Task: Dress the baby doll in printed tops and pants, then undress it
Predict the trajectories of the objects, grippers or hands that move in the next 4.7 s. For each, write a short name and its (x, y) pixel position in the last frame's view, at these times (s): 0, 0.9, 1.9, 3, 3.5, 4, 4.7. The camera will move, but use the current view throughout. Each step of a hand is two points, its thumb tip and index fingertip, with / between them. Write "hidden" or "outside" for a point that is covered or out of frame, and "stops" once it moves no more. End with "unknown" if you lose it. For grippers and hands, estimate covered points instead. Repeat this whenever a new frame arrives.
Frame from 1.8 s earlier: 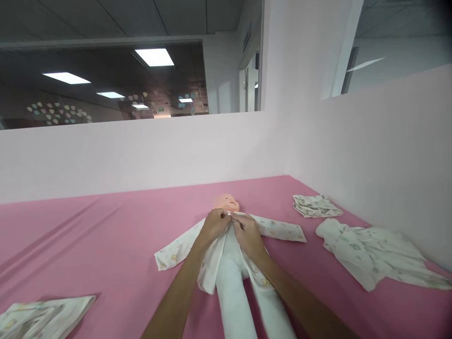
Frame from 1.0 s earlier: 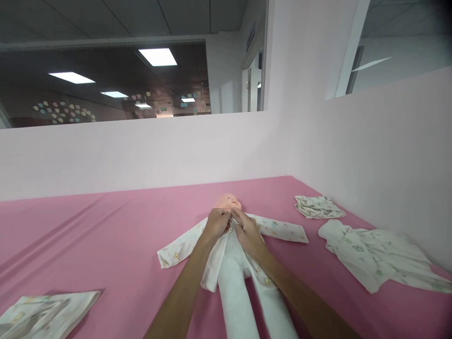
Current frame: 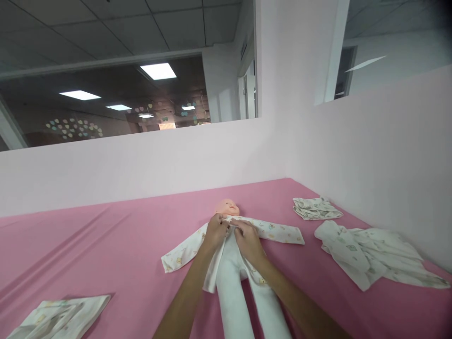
left hand: (227, 223)/(230, 221) (219, 238)/(223, 226) (222, 232)/(226, 232) (231, 234)/(236, 236) (232, 236)/(234, 239) (232, 237)/(235, 239) (229, 234)/(229, 240)
right hand: (238, 230)/(228, 221) (245, 236)/(239, 236) (244, 232)/(238, 232) (241, 231)/(235, 230) (238, 234)/(232, 232) (236, 237)/(227, 234) (234, 242)/(222, 239)

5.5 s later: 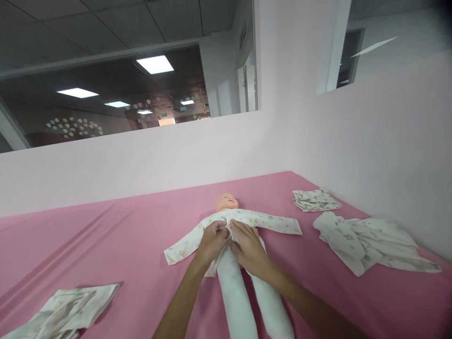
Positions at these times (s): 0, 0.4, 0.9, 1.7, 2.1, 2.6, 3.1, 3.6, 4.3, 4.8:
left hand: (228, 233)/(231, 230) (217, 246)/(220, 250) (224, 246)/(228, 249) (230, 244)/(234, 252) (228, 253)/(236, 253) (232, 246)/(236, 252) (232, 243)/(235, 249) (232, 245)/(235, 252) (231, 244)/(234, 247) (230, 244)/(230, 246)
right hand: (236, 241)/(227, 226) (248, 245)/(243, 249) (249, 255)/(241, 255) (242, 237)/(237, 240) (239, 244)/(238, 249) (240, 244)/(234, 243) (240, 247)/(232, 241) (242, 247)/(236, 232) (238, 249)/(234, 232) (239, 251)/(232, 236)

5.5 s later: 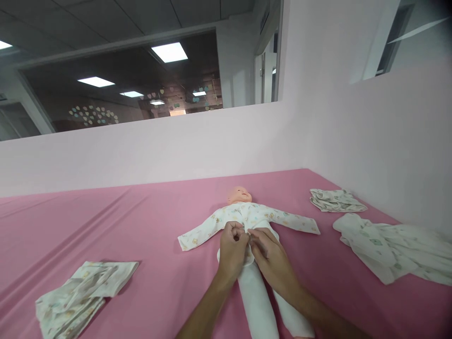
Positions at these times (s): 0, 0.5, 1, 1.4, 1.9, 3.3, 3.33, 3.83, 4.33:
printed baby top: (244, 220) (253, 219) (261, 224) (258, 250) stops
printed baby pants: (85, 292) (85, 292) (85, 292) (85, 292) (85, 292) (249, 305) (248, 307) (244, 285) (249, 327)
left hand: (246, 237)/(243, 231) (246, 236)/(244, 233) (241, 241)/(243, 245) (233, 264)/(233, 248) (187, 270)/(185, 250) (234, 317)/(230, 275) (229, 315)/(226, 270) (200, 268)/(203, 279) (274, 285)/(249, 293)
right hand: (256, 244)/(246, 233) (256, 243)/(252, 242) (268, 248)/(262, 242) (342, 268)/(336, 261) (348, 276)/(344, 267) (267, 327)/(248, 297) (268, 331)/(250, 304) (302, 274)/(329, 292) outside/(268, 283)

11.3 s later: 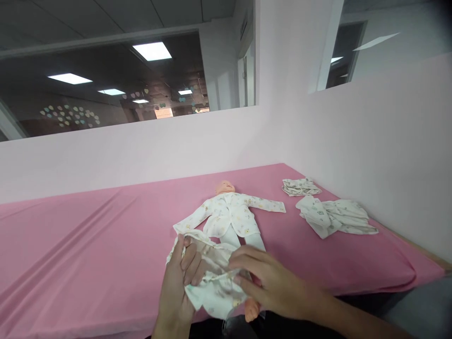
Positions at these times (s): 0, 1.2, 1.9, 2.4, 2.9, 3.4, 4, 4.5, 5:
printed baby pants: (213, 279) (246, 315) (246, 318) (237, 309) (227, 307) (243, 290) (235, 271) (233, 272) (243, 282)
left hand: (185, 235)/(187, 247) (216, 275)/(219, 290) (211, 274)/(230, 270) (216, 283)/(230, 264) (233, 280)/(244, 270) (244, 294)/(237, 271) (233, 290)/(227, 271) (229, 307)/(223, 290) (243, 294)/(230, 257)
right hand: (237, 275)/(229, 273) (236, 254)/(229, 250) (240, 276)/(223, 268) (241, 332)/(221, 312) (247, 305)/(238, 306) (248, 267)/(246, 268) (247, 252)/(244, 253) (244, 266)/(237, 247) (251, 266)/(235, 243)

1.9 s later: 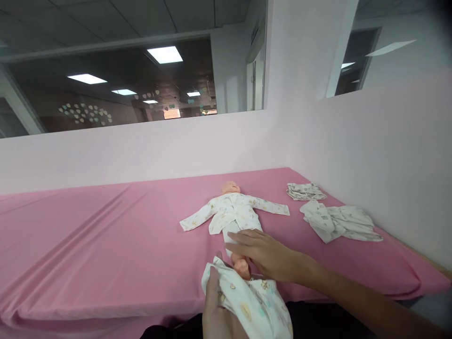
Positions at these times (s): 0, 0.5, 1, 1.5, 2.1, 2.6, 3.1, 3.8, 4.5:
printed baby pants: (251, 301) (242, 294) (233, 294) (248, 280) (240, 264) (238, 265) (247, 273) (247, 292) (271, 281)
left hand: (219, 261)/(237, 260) (223, 271)/(236, 256) (239, 270)/(249, 263) (249, 283)/(242, 263) (238, 280)/(233, 263) (233, 297)/(227, 281) (247, 284)/(236, 250) (256, 279)/(256, 245) (238, 292)/(249, 269)
right hand: (245, 267)/(230, 259) (246, 314)/(228, 296) (251, 294)/(242, 295) (252, 260)/(251, 261) (252, 247)/(249, 248) (249, 260)/(242, 243) (256, 259)/(241, 238) outside/(243, 313) (314, 270)/(308, 277)

